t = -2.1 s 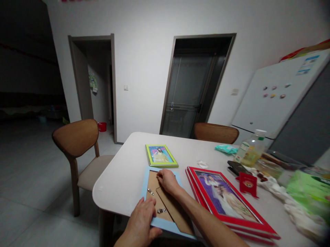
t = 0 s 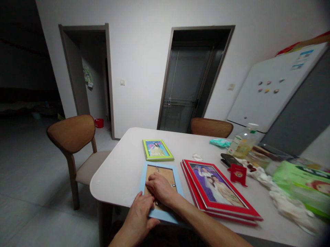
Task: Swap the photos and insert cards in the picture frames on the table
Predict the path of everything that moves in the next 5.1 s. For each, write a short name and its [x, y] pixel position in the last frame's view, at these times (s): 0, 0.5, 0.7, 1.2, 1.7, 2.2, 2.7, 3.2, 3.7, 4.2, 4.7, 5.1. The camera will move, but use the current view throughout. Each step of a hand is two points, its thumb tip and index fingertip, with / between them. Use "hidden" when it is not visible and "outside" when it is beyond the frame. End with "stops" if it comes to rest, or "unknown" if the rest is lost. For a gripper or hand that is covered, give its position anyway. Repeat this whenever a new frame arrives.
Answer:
light blue picture frame: [162, 191] [162, 189] [162, 189] [163, 189] [172, 171] [216, 174] [214, 179] [214, 175] stops
lime green picture frame: [157, 150] [157, 150] [157, 150] [157, 150] [157, 150] [157, 150] [157, 150] [160, 147] [163, 169] [171, 175] [153, 179] [158, 187]
brown backing board with stand: hidden hidden hidden hidden hidden hidden hidden hidden hidden hidden [155, 179] [159, 186]
photo of girl with cream insert card: [157, 149] [157, 149] [157, 149] [157, 149] [157, 149] [157, 149] [157, 149] [159, 147] [161, 168] [166, 173] hidden hidden
left hand: [155, 221]/[158, 204] [154, 219]/[158, 210] [154, 219]/[157, 203] [155, 224]/[162, 210] [184, 191]/[177, 184] [214, 197]/[208, 185] [213, 207]/[204, 177] [171, 164]/[165, 154] [170, 201]/[164, 184] [168, 202]/[169, 185] [154, 200]/[149, 190] [153, 209]/[156, 222]
right hand: [148, 187]/[150, 192] [160, 205]/[157, 207] [162, 216]/[159, 214] [173, 200]/[167, 190] [178, 185]/[172, 176] [239, 178]/[234, 168] [220, 183]/[212, 177] [195, 193]/[188, 183] [191, 192]/[185, 182] [194, 181]/[189, 170] [160, 195]/[158, 181] [165, 200]/[159, 191]

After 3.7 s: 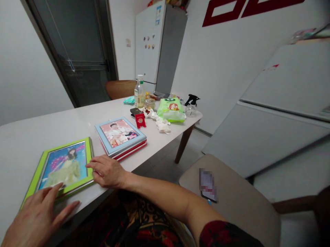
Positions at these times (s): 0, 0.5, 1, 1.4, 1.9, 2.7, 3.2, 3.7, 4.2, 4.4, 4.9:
lime green picture frame: [63, 168] [52, 179] [29, 204] [50, 201] [50, 203] [58, 199] [60, 196] [58, 198] [50, 202] [50, 203] [47, 231]
photo of girl with cream insert card: [64, 167] [55, 177] hidden hidden hidden hidden hidden hidden hidden hidden hidden
left hand: [75, 201]/[68, 185] [48, 221]/[43, 199] [13, 246]/[18, 230] [33, 246]/[56, 246] [27, 238]/[13, 220] [19, 244]/[14, 222] [17, 245]/[17, 219] [17, 246]/[17, 219] [17, 246]/[17, 218] [21, 240]/[16, 219] outside
right hand: [93, 173]/[86, 167] [76, 168]/[69, 158] [49, 213]/[40, 198] [67, 206]/[54, 203] [49, 225]/[45, 226] [42, 187]/[47, 184] [52, 177]/[52, 176] [77, 177]/[74, 181] [54, 211]/[59, 196] [59, 202]/[55, 191] [24, 210]/[19, 193]

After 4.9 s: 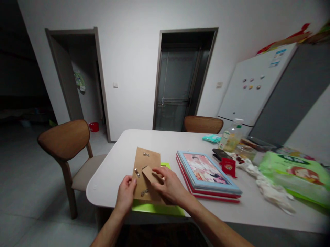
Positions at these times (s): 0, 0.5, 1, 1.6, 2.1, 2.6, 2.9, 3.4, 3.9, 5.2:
lime green picture frame: [161, 204] [157, 186] [158, 183] [160, 186] [161, 188] [162, 187] [161, 187] [161, 189] [162, 188] [159, 193]
brown backing board with stand: [148, 176] [120, 179] [110, 181] stops
photo of girl with cream insert card: hidden [157, 185] [157, 181] [138, 176] [134, 181] [133, 184] [137, 185] [139, 186] [139, 186] [160, 175]
left hand: [136, 179]/[137, 181] [108, 180]/[108, 176] [132, 187]/[130, 175] [127, 180]/[124, 169] [122, 188]/[122, 181] [117, 190]/[115, 189] [123, 197]/[121, 192] [129, 211]/[138, 192] [130, 204]/[142, 191] [140, 179]/[137, 172]
right hand: [155, 181]/[152, 170] [173, 185]/[172, 172] [172, 178]/[174, 163] [174, 181]/[173, 169] [176, 183]/[172, 173] [176, 183]/[174, 173] [175, 185]/[173, 175] [175, 185]/[172, 176] [175, 185]/[172, 176] [171, 171]/[165, 165]

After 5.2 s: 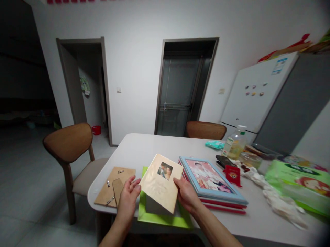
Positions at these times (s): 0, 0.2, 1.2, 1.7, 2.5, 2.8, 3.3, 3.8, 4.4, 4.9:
lime green picture frame: [163, 208] [163, 208] [163, 208] [163, 208] [163, 208] [163, 208] [161, 190] [158, 188] stops
brown backing board with stand: [116, 187] [116, 187] [116, 187] [117, 185] [122, 184] [152, 190] [160, 189] [157, 188] stops
photo of girl with cream insert card: [162, 182] [169, 191] [163, 192] [162, 192] [164, 192] [164, 192] hidden hidden hidden hidden
left hand: [142, 185]/[139, 177] [150, 205]/[150, 191] [157, 217]/[156, 203] [123, 214]/[125, 194] [117, 206]/[118, 190] [149, 213]/[150, 195] [158, 214]/[161, 210] [152, 217]/[153, 197] stops
right hand: [173, 178]/[168, 171] [177, 183]/[172, 176] [169, 182]/[171, 182] [170, 184]/[171, 184] [133, 201]/[127, 189] [170, 203]/[161, 193] [171, 201]/[164, 195] [162, 190]/[161, 191] [165, 186]/[163, 188] [166, 186]/[166, 189]

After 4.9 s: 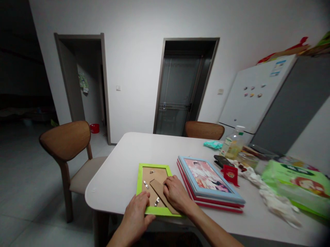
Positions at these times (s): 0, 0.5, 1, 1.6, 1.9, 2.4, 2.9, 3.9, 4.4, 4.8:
lime green picture frame: [157, 189] [158, 191] [157, 189] [157, 190] [157, 190] [157, 191] [157, 192] [158, 193] [159, 195] [160, 196]
brown backing board with stand: [157, 188] [158, 190] [157, 188] [157, 188] [157, 186] [158, 191] [158, 191] [158, 194] stops
left hand: [151, 218]/[150, 195] [150, 219]/[150, 196] [149, 217]/[151, 195] [149, 218]/[151, 196] [149, 218]/[151, 196] [149, 222]/[151, 202] [149, 222]/[151, 200] [150, 225]/[151, 203] [149, 227]/[151, 204] [159, 231]/[163, 214]
right hand: [165, 185]/[165, 188] [167, 193]/[162, 191] [161, 212]/[155, 209] [162, 214]/[157, 212] [156, 201]/[150, 194] [148, 183]/[146, 186] [147, 187]/[145, 191] [154, 173]/[153, 175] [156, 171]/[156, 172] [165, 170]/[163, 172]

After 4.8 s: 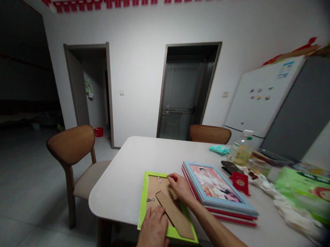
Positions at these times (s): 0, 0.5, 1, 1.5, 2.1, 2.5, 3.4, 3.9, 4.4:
light blue picture frame: [216, 185] [216, 185] [216, 185] [216, 185] [216, 185] [206, 198] [176, 180] stops
lime green picture frame: [165, 204] [163, 190] [164, 194] [178, 183] [225, 183] [211, 179] [168, 159] stops
photo of girl with cream insert card: hidden [167, 190] [163, 193] [181, 183] [227, 182] [213, 177] [171, 158] stops
stack of red picture frames: [223, 216] [223, 216] [223, 216] [223, 216] [223, 216] [206, 206] [175, 186] stops
left hand: [164, 243]/[169, 224] [156, 197]/[148, 186] [146, 215]/[143, 196] [156, 209]/[152, 189] [209, 206]/[202, 186] [187, 202]/[179, 179] [145, 167]/[139, 157] [179, 163]/[162, 138] [156, 146]/[164, 167]
right hand: [170, 176]/[168, 178] [167, 190]/[168, 183] [178, 192]/[177, 182] [192, 187]/[188, 174] [240, 189]/[231, 176] [221, 190]/[213, 182] [177, 161]/[181, 151] [176, 162]/[179, 137] [183, 148]/[178, 168]

